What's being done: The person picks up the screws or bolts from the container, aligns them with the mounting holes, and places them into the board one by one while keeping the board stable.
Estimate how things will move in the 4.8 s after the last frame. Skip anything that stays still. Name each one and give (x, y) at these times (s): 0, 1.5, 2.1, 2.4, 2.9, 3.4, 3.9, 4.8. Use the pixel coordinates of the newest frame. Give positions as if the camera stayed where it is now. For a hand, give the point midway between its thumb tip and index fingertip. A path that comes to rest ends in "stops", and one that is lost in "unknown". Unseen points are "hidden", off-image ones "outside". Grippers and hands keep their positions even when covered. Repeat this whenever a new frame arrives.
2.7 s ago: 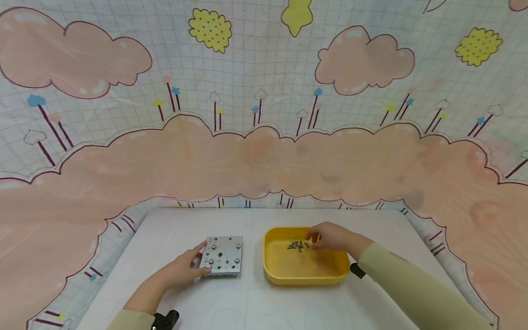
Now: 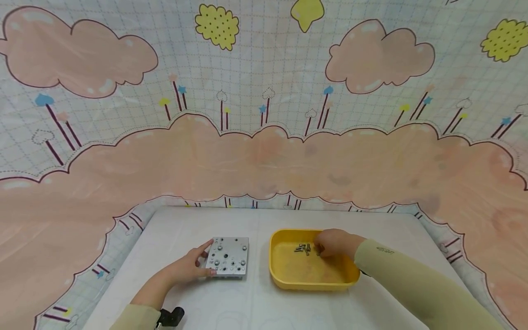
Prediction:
small dark metal screw: hidden (304, 232) (280, 232) (264, 233) (241, 233) (225, 236) (222, 237) (221, 240)
right hand: (314, 255) (298, 236) (273, 233) (258, 232) (235, 231) (218, 233) (216, 237) (214, 240)

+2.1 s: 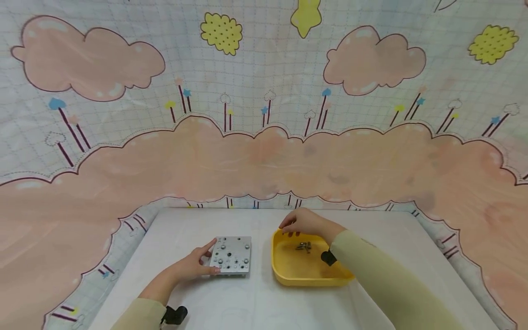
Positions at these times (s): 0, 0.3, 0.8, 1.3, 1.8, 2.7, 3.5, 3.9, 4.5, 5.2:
small dark metal screw: (281, 230) (267, 231) (243, 232) (228, 235) (225, 236) stops
right hand: (275, 231) (260, 230) (238, 230) (221, 232) (219, 236) (217, 239) (227, 228) (246, 227) (289, 233) (304, 238)

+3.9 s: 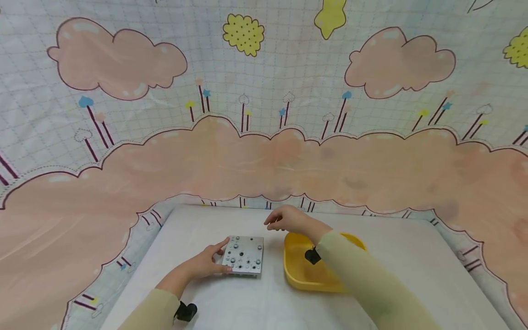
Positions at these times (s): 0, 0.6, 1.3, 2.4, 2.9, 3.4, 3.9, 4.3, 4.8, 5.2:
small dark metal screw: hidden hidden hidden hidden hidden hidden (311, 246) (307, 239) (293, 235) (281, 234)
right hand: (260, 227) (302, 235) (318, 241) (315, 256) (313, 256) (311, 256) (308, 252) (303, 242) (287, 232) (276, 229)

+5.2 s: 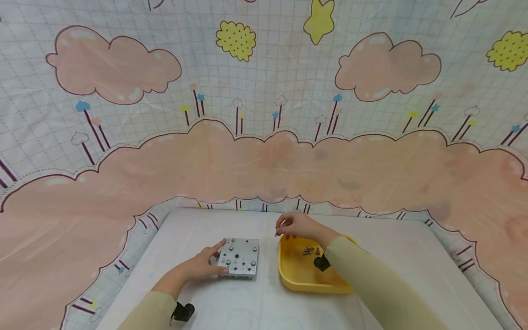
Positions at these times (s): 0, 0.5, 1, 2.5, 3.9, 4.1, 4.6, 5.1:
small dark metal screw: (276, 235) (261, 234) (248, 236) stops
right hand: (271, 231) (256, 230) (243, 232) (243, 238) (289, 235) (302, 240) (306, 251) (304, 254)

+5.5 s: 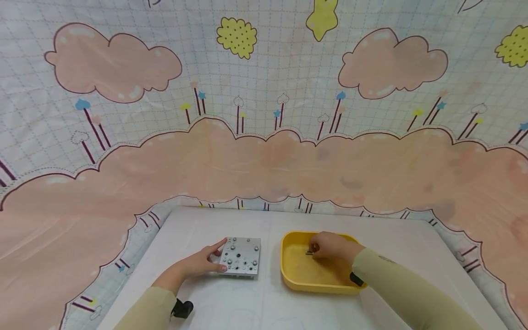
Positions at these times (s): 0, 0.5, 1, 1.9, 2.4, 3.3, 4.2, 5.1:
small dark metal screw: hidden hidden (311, 248) (303, 244) (287, 235) (247, 235) (232, 237) (227, 240)
right hand: (307, 255) (307, 256) (306, 252) (296, 242) (281, 235) (239, 232) (226, 236) (222, 239)

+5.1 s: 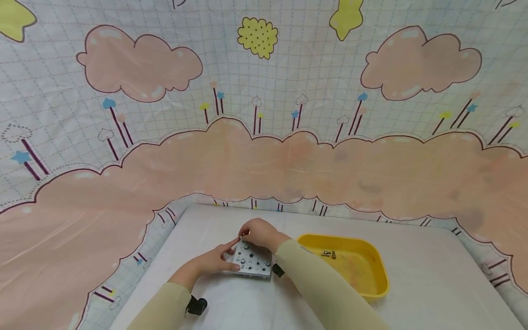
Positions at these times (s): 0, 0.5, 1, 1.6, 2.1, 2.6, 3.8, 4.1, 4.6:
right hand: (236, 238) (235, 241) (239, 237) (237, 240) (237, 240) (245, 232) (320, 252) (321, 255) (321, 258)

